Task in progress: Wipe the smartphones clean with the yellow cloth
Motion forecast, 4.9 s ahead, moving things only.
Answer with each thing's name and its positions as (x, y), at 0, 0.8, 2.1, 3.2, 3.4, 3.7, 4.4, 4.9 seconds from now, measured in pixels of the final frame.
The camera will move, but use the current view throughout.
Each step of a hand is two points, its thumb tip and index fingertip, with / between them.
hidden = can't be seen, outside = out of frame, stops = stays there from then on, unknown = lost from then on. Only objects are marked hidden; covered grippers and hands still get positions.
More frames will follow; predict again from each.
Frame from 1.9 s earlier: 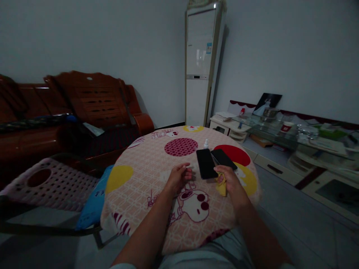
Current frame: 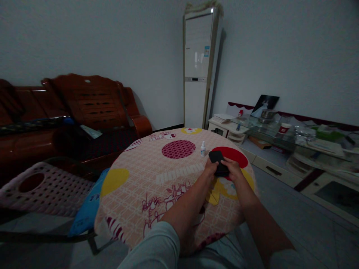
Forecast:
black smartphone with white sticker: (218, 160) (174, 164) (127, 170) (180, 170) (182, 171) (181, 171) (162, 163) (144, 165)
stack of black smartphones: (221, 168) (174, 175) (135, 179) stops
yellow cloth: (214, 196) hidden (200, 184) (197, 171) (192, 167) (187, 168) stops
left hand: (220, 162)/(216, 155) (175, 161)/(176, 161) (132, 166)/(125, 167) (171, 161)/(186, 163) (175, 162)/(186, 164) (174, 163)/(184, 165) (150, 160)/(157, 158) (131, 166)/(140, 161)

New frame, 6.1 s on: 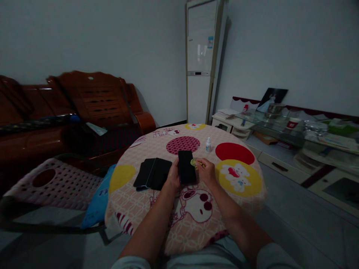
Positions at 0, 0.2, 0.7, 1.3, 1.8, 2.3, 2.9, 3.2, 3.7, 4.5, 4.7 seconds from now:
black smartphone with white sticker: (187, 167) (189, 168) (189, 170) (192, 174) (193, 172) (195, 173) (192, 171) (190, 170) (189, 172) (192, 178) (191, 174)
yellow cloth: (194, 163) (194, 165) (196, 160) (197, 157) (201, 159) (198, 156) (201, 158) (197, 163) (191, 168) (196, 161) (189, 166)
left hand: (182, 157)/(191, 159) (184, 158)/(193, 161) (185, 159)/(196, 164) (192, 162)/(197, 164) (190, 160)/(201, 166) (193, 160)/(201, 165) (188, 159)/(201, 166) (185, 159)/(199, 164) (185, 161)/(196, 165) (188, 160)/(201, 167) (185, 158)/(194, 167)
right hand: (197, 162)/(194, 162) (196, 163)/(193, 164) (199, 160)/(195, 160) (199, 156)/(195, 157) (203, 157)/(200, 161) (199, 155)/(196, 156) (203, 157)/(200, 160) (199, 162)/(197, 165) (193, 167)/(191, 171) (196, 159)/(192, 161) (189, 166)/(188, 170)

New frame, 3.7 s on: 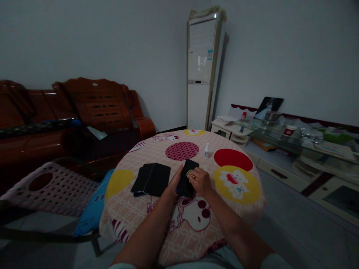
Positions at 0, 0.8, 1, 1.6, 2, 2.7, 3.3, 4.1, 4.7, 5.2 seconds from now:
black smartphone with white sticker: (187, 178) (190, 184) (189, 180) (184, 173) (176, 171) (184, 175) (185, 177) (188, 180) (182, 174) (187, 177)
yellow cloth: (190, 174) (195, 167) (188, 172) (176, 184) (183, 181) (191, 170) (186, 174) (188, 171) (180, 180) (204, 168)
left hand: (184, 166)/(194, 171) (187, 166)/(199, 174) (183, 164)/(193, 173) (177, 163)/(190, 169) (170, 162)/(183, 165) (181, 164)/(190, 167) (182, 164)/(188, 173) (183, 165)/(191, 174) (177, 163)/(188, 171) (184, 166)/(190, 169)
right hand: (191, 173)/(189, 177) (195, 165)/(191, 167) (188, 172)/(186, 176) (176, 186)/(177, 192) (184, 181)/(183, 188) (192, 170)/(189, 174) (186, 174)/(184, 178) (188, 171)/(186, 174) (180, 183)/(178, 186) (204, 164)/(201, 164)

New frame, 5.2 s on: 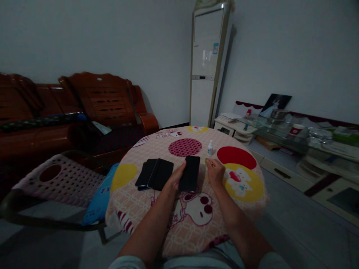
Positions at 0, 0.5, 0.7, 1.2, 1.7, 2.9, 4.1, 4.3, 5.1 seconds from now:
black smartphone with white sticker: (190, 173) (181, 171) (183, 173) (187, 178) (192, 184) (187, 176) (188, 179) stops
yellow cloth: (208, 164) (198, 168) (198, 173) (189, 169) (195, 163) (199, 177) (195, 169) (193, 169) (199, 176)
right hand: (207, 160)/(204, 161) (199, 165)/(196, 166) (199, 166)/(196, 166) (190, 170)/(186, 171) (195, 165)/(191, 164) (196, 166)/(194, 168) (195, 168)/(192, 172) (193, 169)/(191, 173) (197, 165)/(194, 166)

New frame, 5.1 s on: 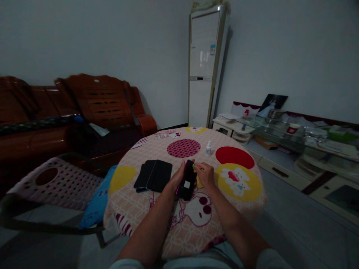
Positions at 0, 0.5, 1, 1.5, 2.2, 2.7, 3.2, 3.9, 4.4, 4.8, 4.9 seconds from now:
black smartphone with white sticker: (187, 180) (187, 179) (187, 179) (184, 172) (176, 170) (183, 175) (185, 177) (188, 180) (188, 179) (185, 176) (183, 175)
yellow cloth: (198, 177) (190, 169) (188, 169) (177, 181) (185, 180) (190, 173) (187, 174) (188, 170) (190, 169) (189, 172) (188, 173)
left hand: (185, 160)/(194, 160) (182, 159)/(192, 160) (183, 160)/(192, 159) (180, 160)/(191, 161) (170, 157)/(184, 159) (180, 160)/(192, 163) unknown
right hand: (196, 165)/(192, 167) (189, 170)/(186, 172) (187, 170)/(184, 173) (176, 185)/(174, 188) (184, 182)/(182, 186) (190, 174)/(188, 178) (187, 175)/(186, 181) (187, 172)/(185, 175) (190, 170)/(187, 172) (189, 172)/(189, 177) (188, 174)/(188, 180)

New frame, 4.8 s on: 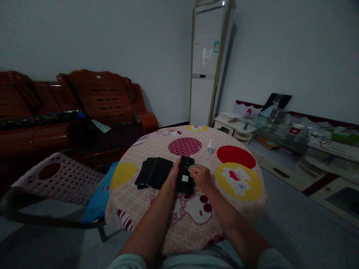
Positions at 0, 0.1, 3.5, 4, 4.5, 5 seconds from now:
yellow cloth: (190, 170) (189, 171) (183, 176) (193, 166) (180, 177) (184, 177)
right hand: (190, 170)/(190, 175) (189, 172)/(189, 178) (183, 177)/(181, 181) (192, 167)/(189, 170) (179, 180)/(177, 184) (183, 179)/(181, 184)

